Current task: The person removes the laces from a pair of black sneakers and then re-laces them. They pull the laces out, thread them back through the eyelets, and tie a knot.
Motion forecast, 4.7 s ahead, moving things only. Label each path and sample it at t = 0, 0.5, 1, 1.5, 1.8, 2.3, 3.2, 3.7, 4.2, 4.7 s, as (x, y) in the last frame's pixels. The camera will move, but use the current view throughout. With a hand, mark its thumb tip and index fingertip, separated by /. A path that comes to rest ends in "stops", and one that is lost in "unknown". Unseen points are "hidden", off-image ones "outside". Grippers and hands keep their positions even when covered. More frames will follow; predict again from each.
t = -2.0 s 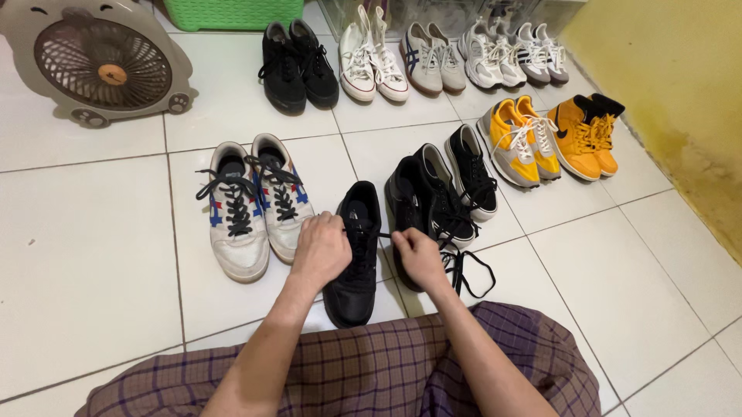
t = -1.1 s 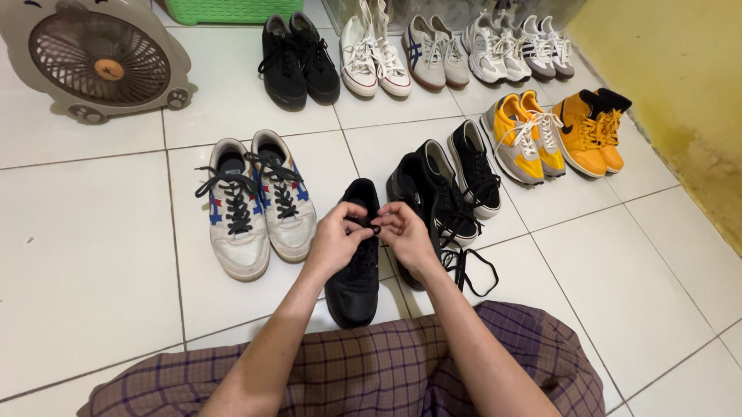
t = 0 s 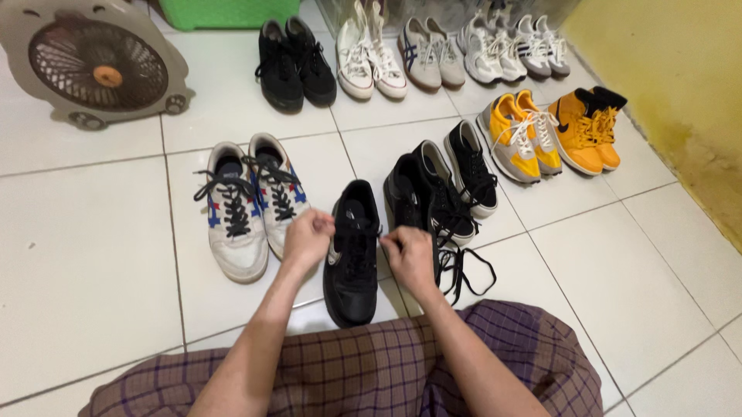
black leather sneaker: (351, 255) (361, 237) (367, 217) (355, 226) stops
black leather sneaker: (408, 213) (417, 225) (416, 226) (408, 231) (416, 241) (416, 241) (416, 241) (416, 241) (410, 233) (414, 229)
long black shoelace: (465, 270) (465, 270) (465, 270) (463, 274) (475, 283) (525, 183) (508, 244) (548, 280) (452, 305) (480, 284)
black shoelace with bow: (357, 233) (363, 213) stops
left hand: (333, 227)/(334, 223) (378, 294)/(330, 244) (379, 279)/(337, 238) (400, 308)/(406, 281) (474, 293)/(457, 235) (420, 162)/(411, 162) (282, 157)/(280, 151) (460, 345)/(452, 307) (411, 307)/(402, 286) (409, 265)/(410, 248)
right hand: (381, 237)/(388, 240) (397, 275)/(439, 243) (389, 290)/(426, 252) (443, 292)/(442, 281) (471, 261)/(469, 243) (626, 220)/(621, 204) outside/(707, 246) (691, 184)/(679, 163) (457, 263)/(452, 252) (425, 262)/(421, 254)

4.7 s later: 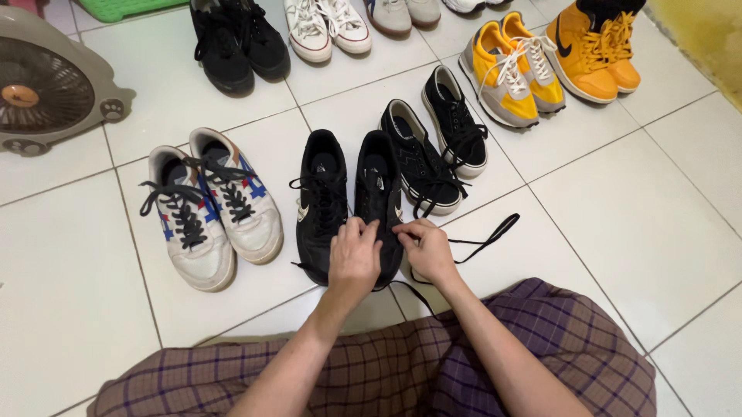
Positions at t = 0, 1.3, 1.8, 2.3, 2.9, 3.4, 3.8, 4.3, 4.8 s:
black leather sneaker: (378, 205) (377, 199) (378, 201) (376, 215) (387, 228) (395, 253) (379, 218) (381, 219) (379, 213)
long black shoelace: (464, 253) (461, 249) (463, 251) (334, 213) (344, 218) (502, 280) (474, 285) (454, 288) (458, 272)
left hand: (380, 244)/(379, 225) (383, 231)/(387, 226) (378, 231)/(380, 222) (202, 104)/(210, 105) outside (391, 223)/(377, 196) (392, 256)/(361, 230) (383, 260)/(363, 237) (381, 259)/(365, 237)
right hand: (402, 237)/(398, 229) (390, 239)/(392, 206) (388, 240)/(386, 212) (392, 243)/(392, 220) (397, 246)/(394, 198) (734, 88)/(695, 100) unknown

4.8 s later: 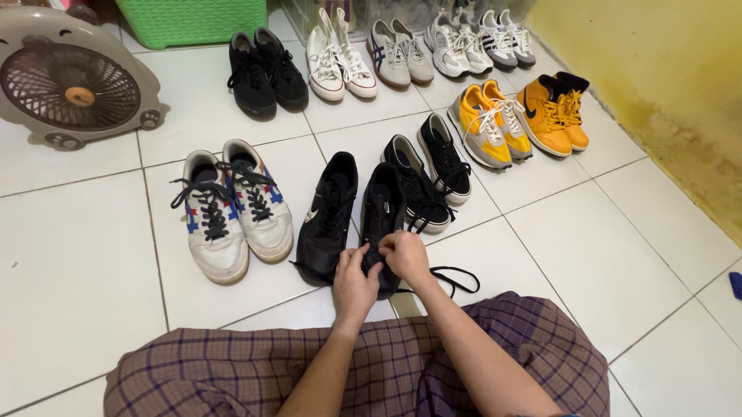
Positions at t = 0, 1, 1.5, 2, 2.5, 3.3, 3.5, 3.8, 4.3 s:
long black shoelace: (446, 278) (424, 281) (439, 276) (440, 278) (348, 242) (403, 268) (409, 290) (424, 238) (423, 276)
left hand: (380, 265)/(367, 245) (366, 254)/(362, 250) (366, 253)/(362, 251) (366, 254)/(364, 251) (247, 188)/(248, 192) (371, 257)/(363, 244) (363, 251)/(359, 247) (349, 244)/(338, 239) (353, 203)/(338, 204)
right hand: (384, 250)/(383, 244) (380, 250)/(378, 251) (377, 249)/(376, 246) (378, 252)/(373, 251) (379, 263)/(377, 247) (440, 244)/(440, 242) (482, 214)/(476, 205) (508, 189)/(500, 182) (349, 279)/(393, 239)

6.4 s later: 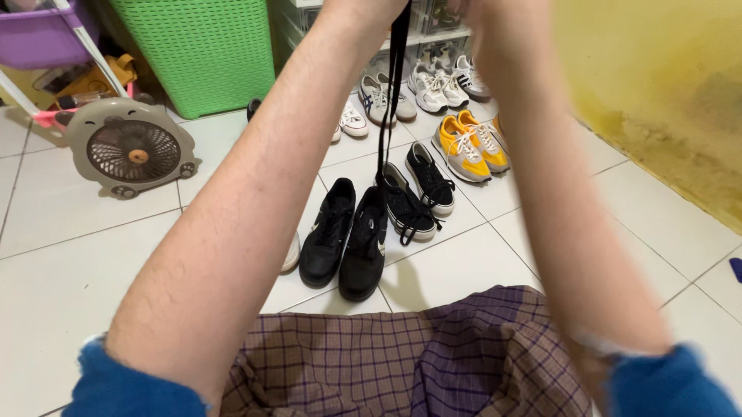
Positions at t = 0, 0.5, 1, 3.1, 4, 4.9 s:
long black shoelace: (390, 104) (369, 106) (344, 109) (391, 266) (379, 275) (369, 269)
right hand: (440, 33)/outside (354, 276)/(375, 239) (365, 265)/(381, 228) (638, 166)/(638, 150) (398, 266)/(398, 266) (374, 265)/(373, 258)

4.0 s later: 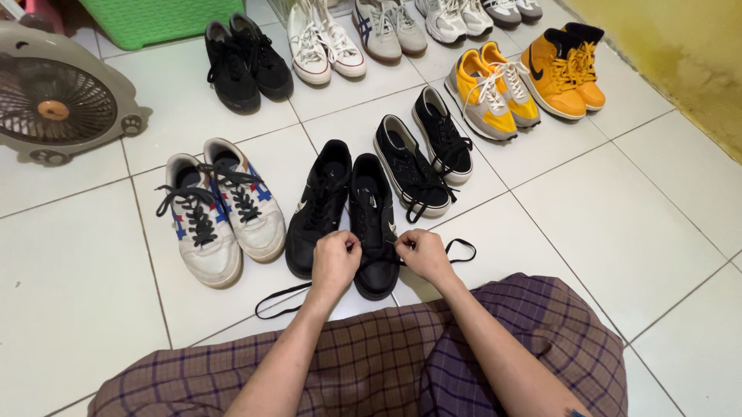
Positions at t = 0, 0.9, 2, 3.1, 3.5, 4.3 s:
long black shoelace: (377, 257) (365, 252) hidden (300, 186) (286, 216) (355, 259)
left hand: (357, 242)/(355, 241) (365, 251)/(357, 230) (374, 263)/(366, 215) outside outside outside
right hand: (399, 245)/(399, 243) (371, 247)/(370, 238) unknown

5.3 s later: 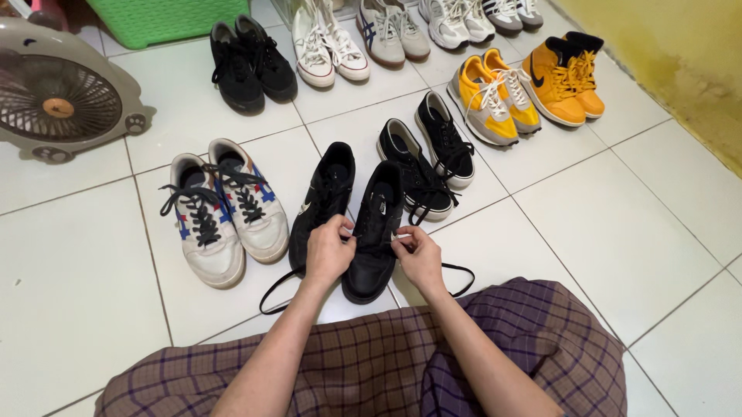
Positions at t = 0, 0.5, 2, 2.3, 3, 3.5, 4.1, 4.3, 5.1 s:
long black shoelace: (371, 248) (370, 244) (417, 245) (417, 250) (419, 258) (393, 241) (333, 218) (335, 223) (383, 247)
left hand: (353, 237)/(350, 226) (359, 235)/(355, 229) (385, 291)/(354, 221) (385, 288)/(357, 216) (383, 239)/(391, 241) (361, 172)/(362, 171) outside outside (4, 106)/(17, 112)
right hand: (394, 243)/(397, 233) (382, 246)/(387, 224) (647, 10)/(647, 14) unknown

